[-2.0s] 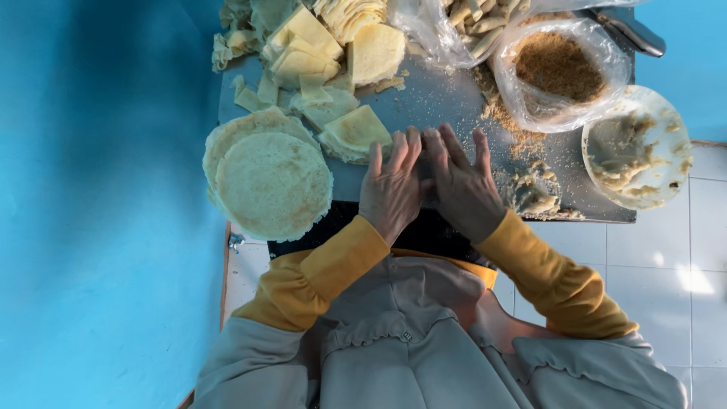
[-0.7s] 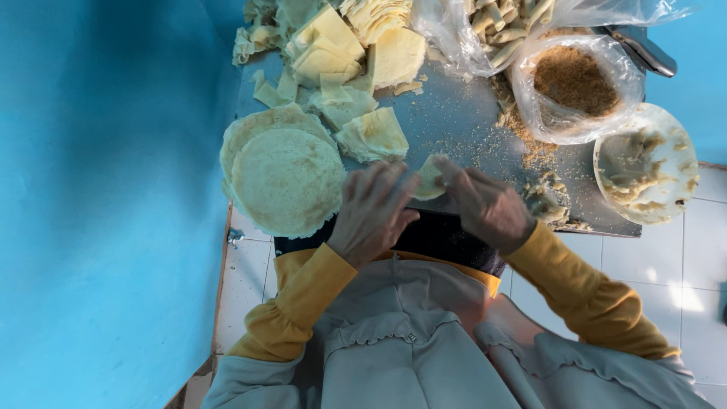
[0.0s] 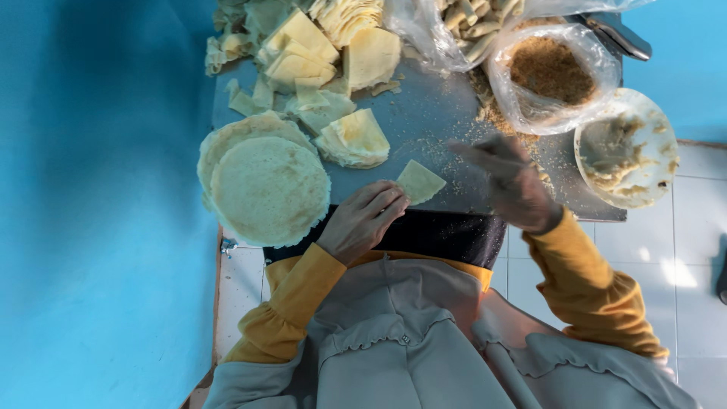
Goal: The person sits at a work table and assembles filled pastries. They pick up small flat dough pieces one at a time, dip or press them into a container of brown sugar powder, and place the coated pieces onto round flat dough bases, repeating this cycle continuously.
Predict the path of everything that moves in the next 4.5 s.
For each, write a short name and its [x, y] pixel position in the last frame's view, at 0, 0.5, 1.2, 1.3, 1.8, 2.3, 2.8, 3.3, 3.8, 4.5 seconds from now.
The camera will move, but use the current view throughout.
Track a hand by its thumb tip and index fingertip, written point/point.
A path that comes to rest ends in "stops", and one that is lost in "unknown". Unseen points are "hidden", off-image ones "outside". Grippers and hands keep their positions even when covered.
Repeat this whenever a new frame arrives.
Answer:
small pale dough wrapper: [419, 183] [433, 175] [429, 183] [426, 184] [428, 185] [432, 185] [426, 182] [436, 179] [435, 183] [429, 183]
left hand: [399, 214]/[406, 198] [415, 205]/[423, 189] [410, 213]/[421, 194] [406, 212]/[419, 193] [407, 214]/[420, 195] [409, 215]/[422, 196] [409, 211]/[420, 194] [415, 210]/[425, 193] [413, 195]/[405, 183] [420, 203]/[408, 195]
right hand: [502, 178]/[455, 151] [571, 212]/[538, 182] [455, 186]/[427, 166] [451, 182]/[420, 159] [456, 181]/[429, 154] [454, 168]/[428, 164] [451, 179]/[443, 157] [571, 80]/[558, 68] [586, 75]/[584, 53] [452, 201]/[440, 190]

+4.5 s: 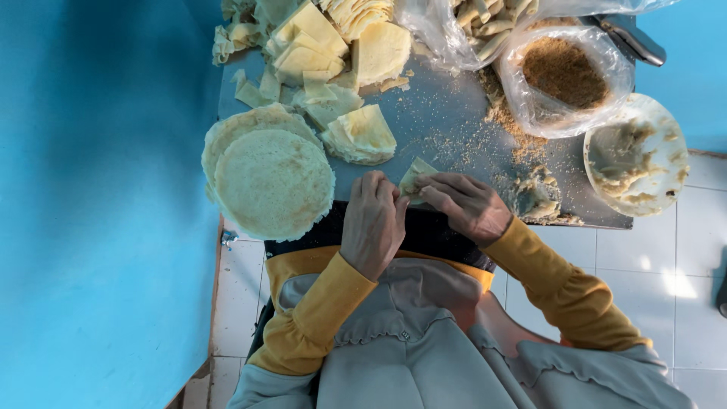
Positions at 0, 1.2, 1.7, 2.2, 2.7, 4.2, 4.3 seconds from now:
small pale dough wrapper: [416, 182] [419, 183] [420, 174] [419, 178] [419, 172] [421, 161] [416, 162]
left hand: [408, 203]/[395, 194] [413, 207]/[415, 196] [417, 196]/[419, 185] [406, 182]/[408, 180] [406, 192]/[408, 181] [422, 174]/[401, 124] [386, 158]/[379, 116]
right hand: [439, 201]/[427, 189] [439, 199]/[430, 182] [432, 181]/[431, 158] [431, 183]/[431, 159] [434, 181]/[435, 167] [457, 170]/[446, 137] [450, 162]/[444, 139]

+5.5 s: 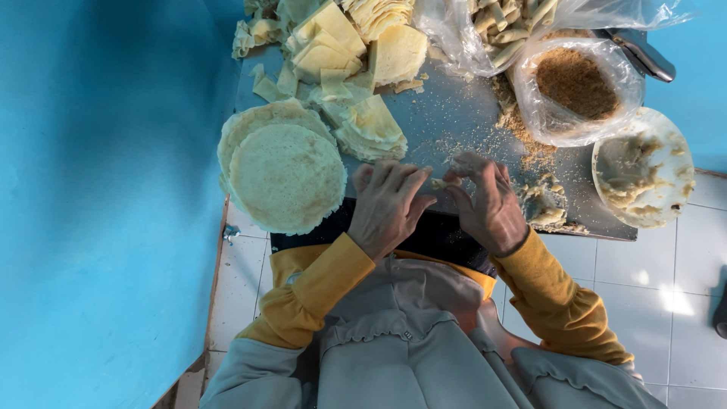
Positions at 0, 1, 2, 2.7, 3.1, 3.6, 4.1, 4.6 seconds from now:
small pale dough wrapper: [437, 184] [443, 197] [442, 202] [441, 211] [439, 202] [480, 159] [495, 137] [500, 130]
left hand: [429, 201]/[427, 172] [436, 205]/[440, 182] [437, 208]/[440, 191] [437, 224]/[440, 205] [433, 217]/[431, 185] [414, 202]/[417, 182] [407, 198]/[414, 184] [404, 192]/[411, 176]
right hand: [450, 188]/[463, 157] [456, 206]/[485, 168] [454, 211]/[482, 182] [460, 222]/[488, 174] [450, 210]/[475, 164] [492, 168]/[531, 125] [505, 148]/[527, 119] [511, 141]/[540, 111]

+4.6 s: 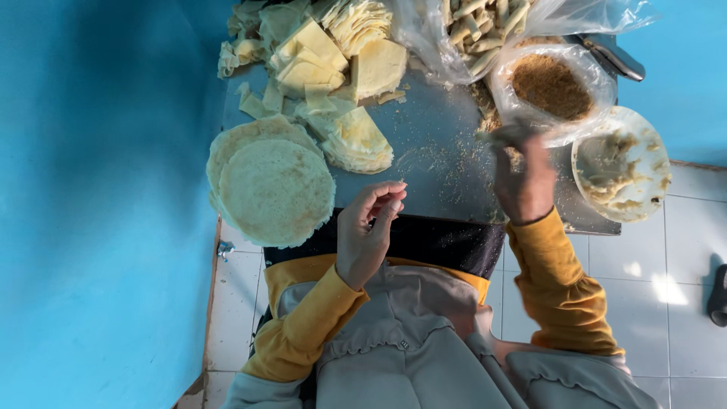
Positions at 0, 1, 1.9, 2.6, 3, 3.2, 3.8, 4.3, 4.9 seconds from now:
small pale dough wrapper: hidden [354, 122] [420, 190] stops
left hand: [395, 201]/[401, 185] [341, 172]/[350, 169] [399, 217]/[408, 197] [393, 221]/[405, 204] [395, 220]/[406, 203] [393, 218]/[405, 203] [394, 219]/[406, 203] [392, 215]/[406, 201] [392, 203]/[388, 191]
right hand: [496, 147]/[521, 117] [366, 150]/[369, 97] [460, 183]/[446, 167] [425, 182]/[419, 149] [432, 189]/[403, 164] [448, 177]/[418, 154] [446, 178]/[422, 164] [529, 144]/[491, 148] [536, 83]/[542, 67]

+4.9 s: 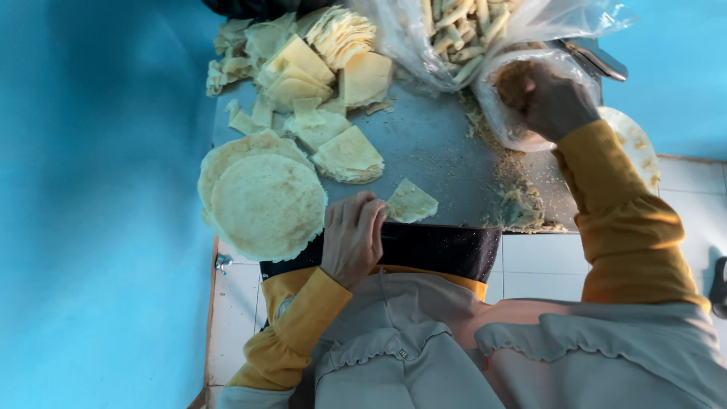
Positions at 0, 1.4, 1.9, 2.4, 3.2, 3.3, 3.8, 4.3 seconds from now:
left hand: [383, 215]/[379, 204] [396, 227]/[403, 204] [400, 225]/[403, 211] [395, 208]/[400, 203] [396, 200]/[396, 198] [404, 195]/[402, 194] [391, 201]/[394, 193] [401, 217]/[393, 195]
right hand: [523, 90]/[527, 75] [435, 201]/[426, 182] [423, 215]/[420, 202] [415, 207]/[411, 172] [416, 201]/[410, 158] [420, 197]/[415, 161] [420, 194]/[417, 160] [417, 211]/[413, 182]

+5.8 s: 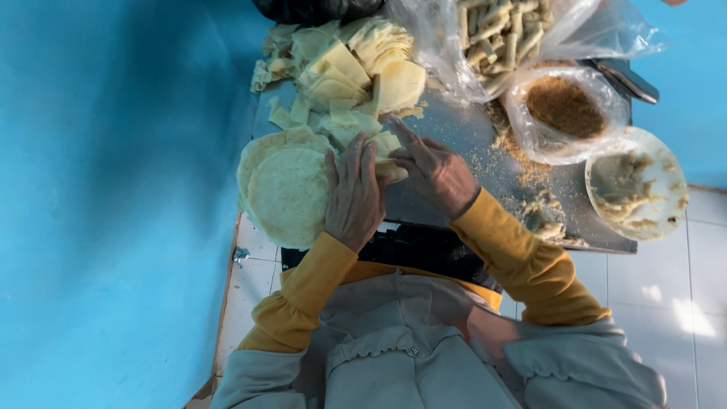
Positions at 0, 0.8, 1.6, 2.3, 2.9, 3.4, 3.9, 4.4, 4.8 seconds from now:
small pale dough wrapper: [387, 145] [443, 202] [442, 201] [441, 200] [434, 202] [441, 200] stops
left hand: [383, 179]/[372, 143] [416, 227]/[421, 215] [417, 227]/[426, 211] [418, 225]/[426, 210] [416, 225]/[425, 212] [415, 225]/[426, 209] [417, 223]/[423, 208] [423, 212]/[412, 201] [424, 211]/[415, 207]
right hand: [399, 164]/[398, 119] [581, 226]/[551, 200] [515, 216]/[480, 204] [469, 204]/[450, 181] [451, 211]/[434, 183] [581, 114]/[571, 107] [577, 122]/[574, 98] [456, 192]/[459, 172] [467, 203]/[462, 188]

